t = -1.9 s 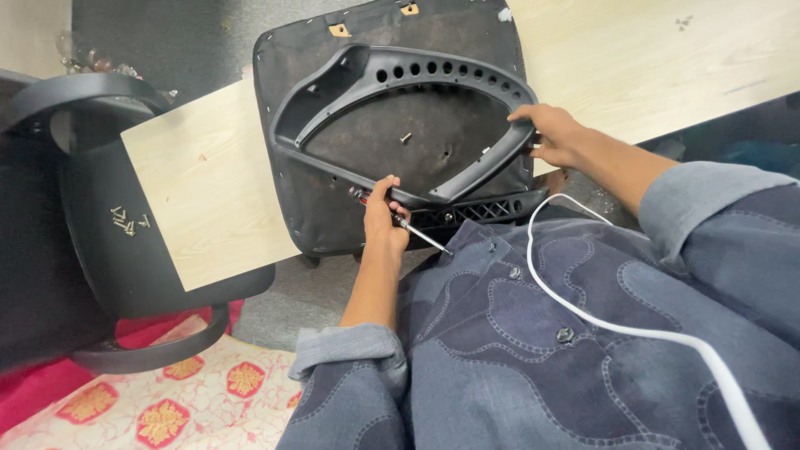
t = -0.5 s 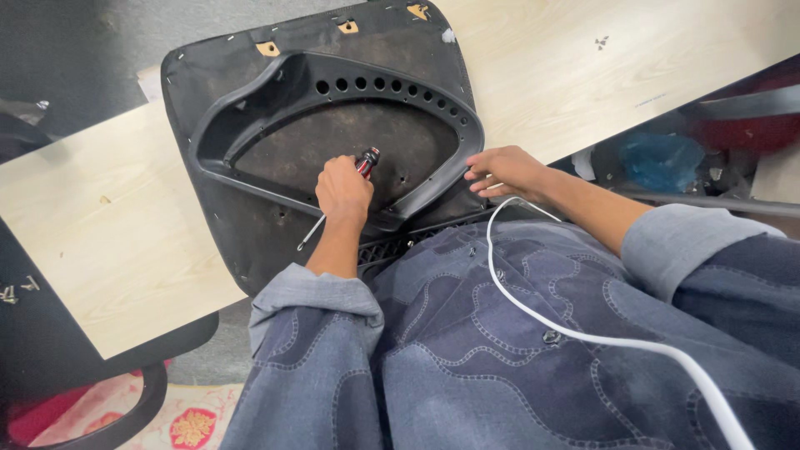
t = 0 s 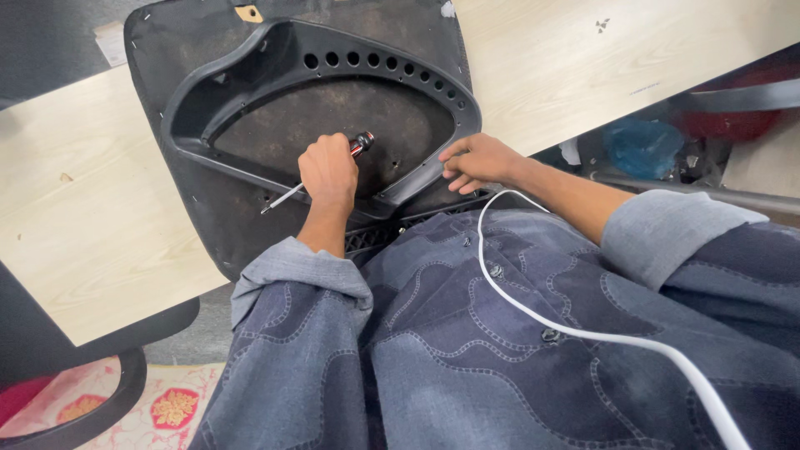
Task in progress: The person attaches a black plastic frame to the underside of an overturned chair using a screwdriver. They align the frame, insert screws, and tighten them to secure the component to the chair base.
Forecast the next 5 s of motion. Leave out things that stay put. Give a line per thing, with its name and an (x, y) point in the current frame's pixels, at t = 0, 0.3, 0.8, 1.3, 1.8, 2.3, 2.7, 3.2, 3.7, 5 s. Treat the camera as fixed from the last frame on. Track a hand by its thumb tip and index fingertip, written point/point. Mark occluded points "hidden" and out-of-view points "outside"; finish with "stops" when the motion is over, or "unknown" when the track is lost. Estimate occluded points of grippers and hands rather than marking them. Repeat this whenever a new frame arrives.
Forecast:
red and black screwdriver: (320, 172) (341, 154) (362, 183) (379, 242) (388, 250) (377, 259) (376, 261) (379, 259) stops
silver screw: hidden hidden (373, 143) (399, 210) (444, 206) (448, 215) stops
left hand: (342, 151)/(340, 154) (350, 145)/(348, 150) (382, 143)/(380, 147) (395, 204)/(391, 213) (408, 221)/(404, 223) (395, 228)/(384, 233) (394, 229)/(383, 234) (397, 228)/(387, 235) stops
right hand: (452, 162)/(444, 161) (442, 154)/(455, 155) (434, 106)/(431, 108) (405, 216)/(398, 201) (444, 207)/(450, 198) (449, 217)/(451, 212) (450, 217)/(447, 209) (446, 219)/(446, 209) (443, 215)/(444, 206) (439, 212)/(444, 207)

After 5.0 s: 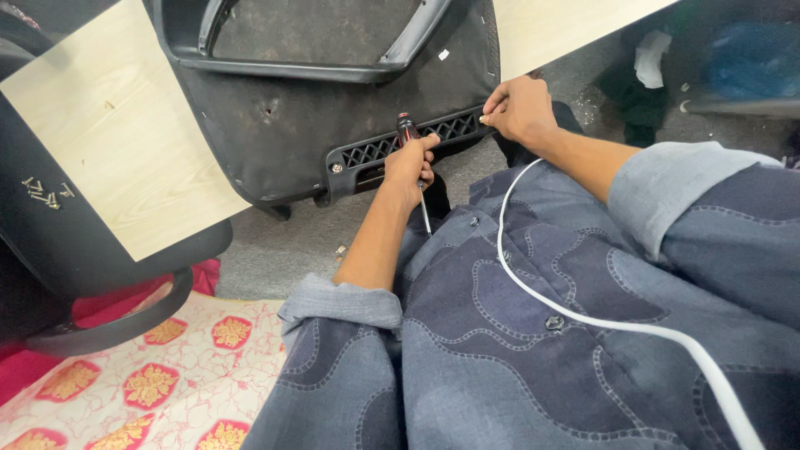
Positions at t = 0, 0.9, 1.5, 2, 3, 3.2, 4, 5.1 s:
red and black screwdriver: (416, 172) (517, 133) (533, 108) (511, 95) (471, 135) (469, 136) (449, 145) (474, 158)
silver screw: (482, 119) (512, 85) (512, 85) (512, 85) (512, 85) hidden hidden hidden
left hand: (436, 138)/(427, 146) (525, 148)/(516, 126) (522, 111)/(543, 120) (497, 99)/(512, 108) (458, 120)/(481, 123) (452, 120)/(475, 127) (460, 156)/(443, 143) (496, 166)/(478, 137)
right hand: (484, 119)/(490, 112) (538, 142)/(526, 121) (533, 113)/(537, 96) (511, 103)/(515, 87) (477, 125)/(482, 152) (464, 118)/(465, 150) (440, 151)/(478, 140) (481, 162)/(493, 140)

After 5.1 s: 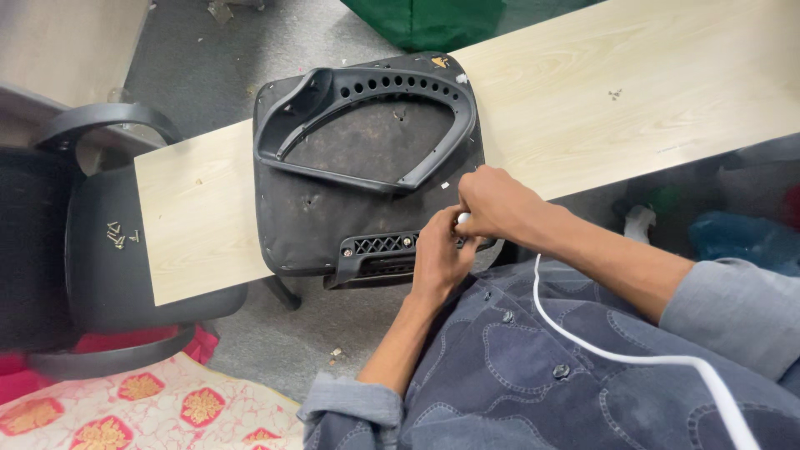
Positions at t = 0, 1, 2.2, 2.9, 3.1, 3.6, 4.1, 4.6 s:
red and black screwdriver: (462, 225) (463, 216) (465, 216) (460, 216) (461, 210) (470, 200) stops
left hand: (480, 234)/(466, 209) (472, 222)/(463, 201) (477, 223)/(466, 203) (471, 226)/(459, 202) (459, 226)/(451, 210) (448, 210)/(451, 212) (440, 228)/(445, 228) (445, 225)/(451, 227)
right hand: (468, 227)/(478, 214) (466, 226)/(459, 203) (463, 219)/(465, 204) (464, 215)/(481, 201) (474, 209)/(475, 198) (468, 193)/(475, 205) (481, 212)/(495, 204) (487, 203)/(474, 203)

